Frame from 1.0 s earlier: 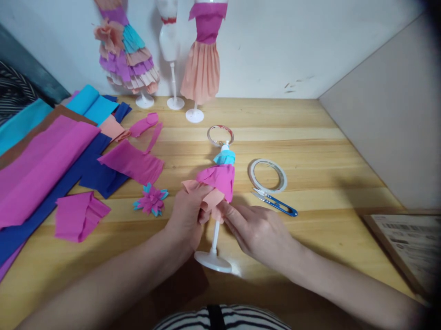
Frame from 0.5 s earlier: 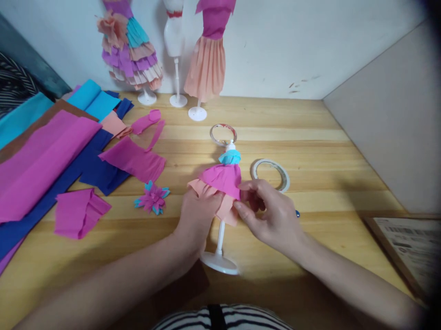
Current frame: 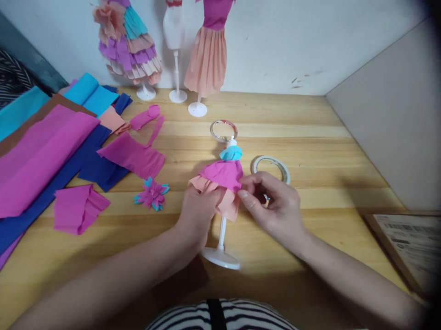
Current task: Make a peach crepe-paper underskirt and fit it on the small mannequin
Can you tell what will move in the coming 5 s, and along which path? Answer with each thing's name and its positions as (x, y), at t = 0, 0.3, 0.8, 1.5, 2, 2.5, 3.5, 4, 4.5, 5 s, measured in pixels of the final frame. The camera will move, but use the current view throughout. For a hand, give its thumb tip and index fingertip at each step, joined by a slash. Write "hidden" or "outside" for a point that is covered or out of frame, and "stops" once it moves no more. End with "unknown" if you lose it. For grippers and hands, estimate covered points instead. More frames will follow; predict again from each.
small white mannequin in a blue, magenta and peach crepe-paper dress: (225, 182) (226, 182) (227, 180) (239, 183) (251, 183) (256, 184) (251, 187) (250, 169) (211, 147) (235, 131)
left hand: (231, 186)/(224, 185) (234, 186)/(227, 188) (237, 179)/(229, 191) (233, 172)/(232, 180) (260, 176)/(265, 186) (291, 190)/(289, 200) (235, 239)/(232, 240) (200, 211)/(203, 217) unknown
right hand: (239, 190)/(240, 189) (243, 186)/(239, 188) (241, 184)/(226, 168) (258, 195)/(249, 157) (279, 205)/(279, 163) (301, 207)/(294, 169) (242, 236)/(265, 247) (241, 214)/(249, 225) (211, 169)/(209, 176) (220, 160)/(217, 168)

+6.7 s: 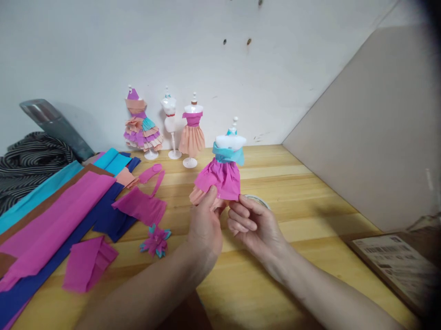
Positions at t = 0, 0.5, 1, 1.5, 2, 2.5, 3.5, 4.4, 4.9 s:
left hand: (219, 183)/(221, 193) (219, 184)/(223, 195) (222, 184)/(223, 195) (225, 184)/(228, 203) (225, 183)/(226, 198) (221, 181)/(225, 193) (222, 182)/(223, 186) (212, 184)/(214, 175) (206, 179)/(206, 172)
right hand: (237, 197)/(249, 211) (234, 194)/(244, 211) (239, 196)/(245, 211) (232, 193)/(240, 212) (234, 194)/(242, 209) (235, 193)/(242, 206) (249, 214)/(247, 223) (255, 183)/(250, 176) (234, 163)/(209, 148)

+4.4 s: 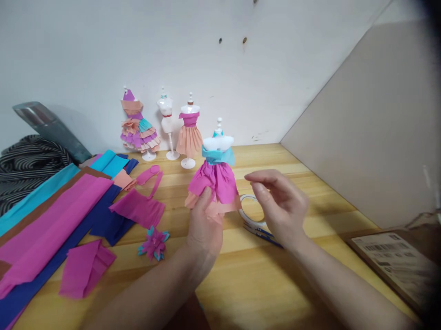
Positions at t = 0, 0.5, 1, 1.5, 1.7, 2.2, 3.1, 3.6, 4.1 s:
small white mannequin in a blue, magenta and peach crepe-paper dress: (216, 182) (211, 177) (209, 170) (216, 171) stops
left hand: (210, 185)/(212, 176) (204, 180)/(203, 173) (176, 170)/(198, 165) (194, 177)/(200, 172) (193, 176)/(199, 172) (190, 174)/(200, 170) (215, 191)/(209, 181) (208, 187)/(201, 188) (209, 187)/(204, 188)
right hand: (252, 184)/(247, 177) (230, 164)/(206, 149) (216, 157)/(214, 148) (216, 155)/(220, 144) (217, 152)/(222, 145) (219, 153)/(222, 145) (216, 147)/(224, 145) (216, 150)/(221, 145) (223, 149)/(225, 144)

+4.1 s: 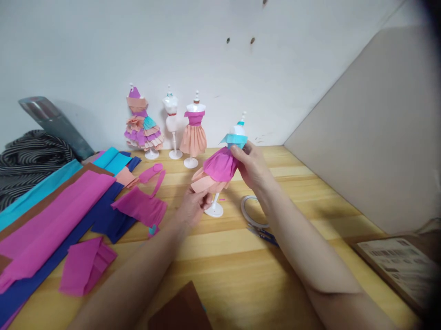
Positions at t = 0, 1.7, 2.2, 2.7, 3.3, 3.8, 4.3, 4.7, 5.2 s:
small white mannequin in a blue, magenta and peach crepe-paper dress: (223, 168) (224, 170) (227, 173) (224, 177) (222, 182) (219, 185) (213, 215) (205, 217) (205, 218)
right hand: (230, 147)/(231, 143) (223, 152)/(233, 147) (227, 151)/(227, 149) (225, 155)/(225, 151) (221, 159)/(223, 153) (216, 164)/(216, 162) (204, 191)/(202, 189) (216, 204)/(215, 199) (219, 212)/(213, 214)

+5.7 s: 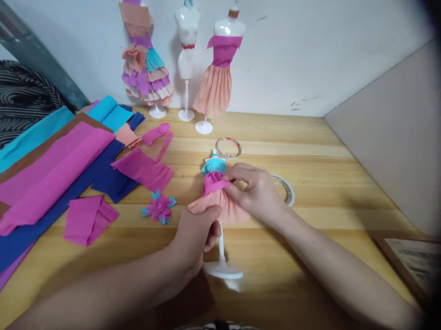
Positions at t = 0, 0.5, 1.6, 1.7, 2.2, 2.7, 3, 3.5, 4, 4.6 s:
left hand: (222, 208)/(216, 224) (227, 195)/(217, 212) (220, 191)/(214, 205) (220, 191)/(213, 203) (219, 191)/(215, 203) (220, 193)/(215, 205) (220, 191)/(214, 205) (230, 193)/(226, 205) (225, 197)/(222, 205) (226, 196)/(221, 205)
right hand: (226, 182)/(222, 186) (224, 183)/(222, 187) (216, 179)/(221, 186) (218, 180)/(221, 185) (228, 178)/(222, 182) (226, 175)/(220, 179) (223, 173)/(217, 175) (227, 180)/(221, 186) (222, 181)/(222, 187) (229, 178)/(224, 182)

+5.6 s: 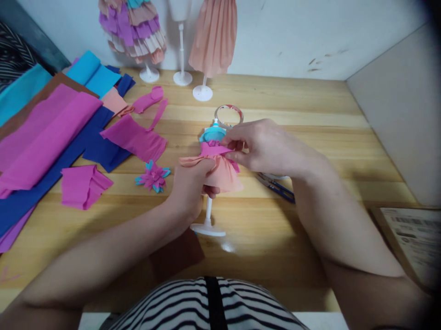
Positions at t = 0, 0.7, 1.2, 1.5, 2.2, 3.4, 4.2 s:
left hand: (220, 162)/(216, 170) (222, 166)/(217, 173) (224, 156)/(215, 173) (212, 151)/(206, 174) (219, 157)/(210, 176) (220, 169)/(210, 178) (225, 161)/(216, 170)

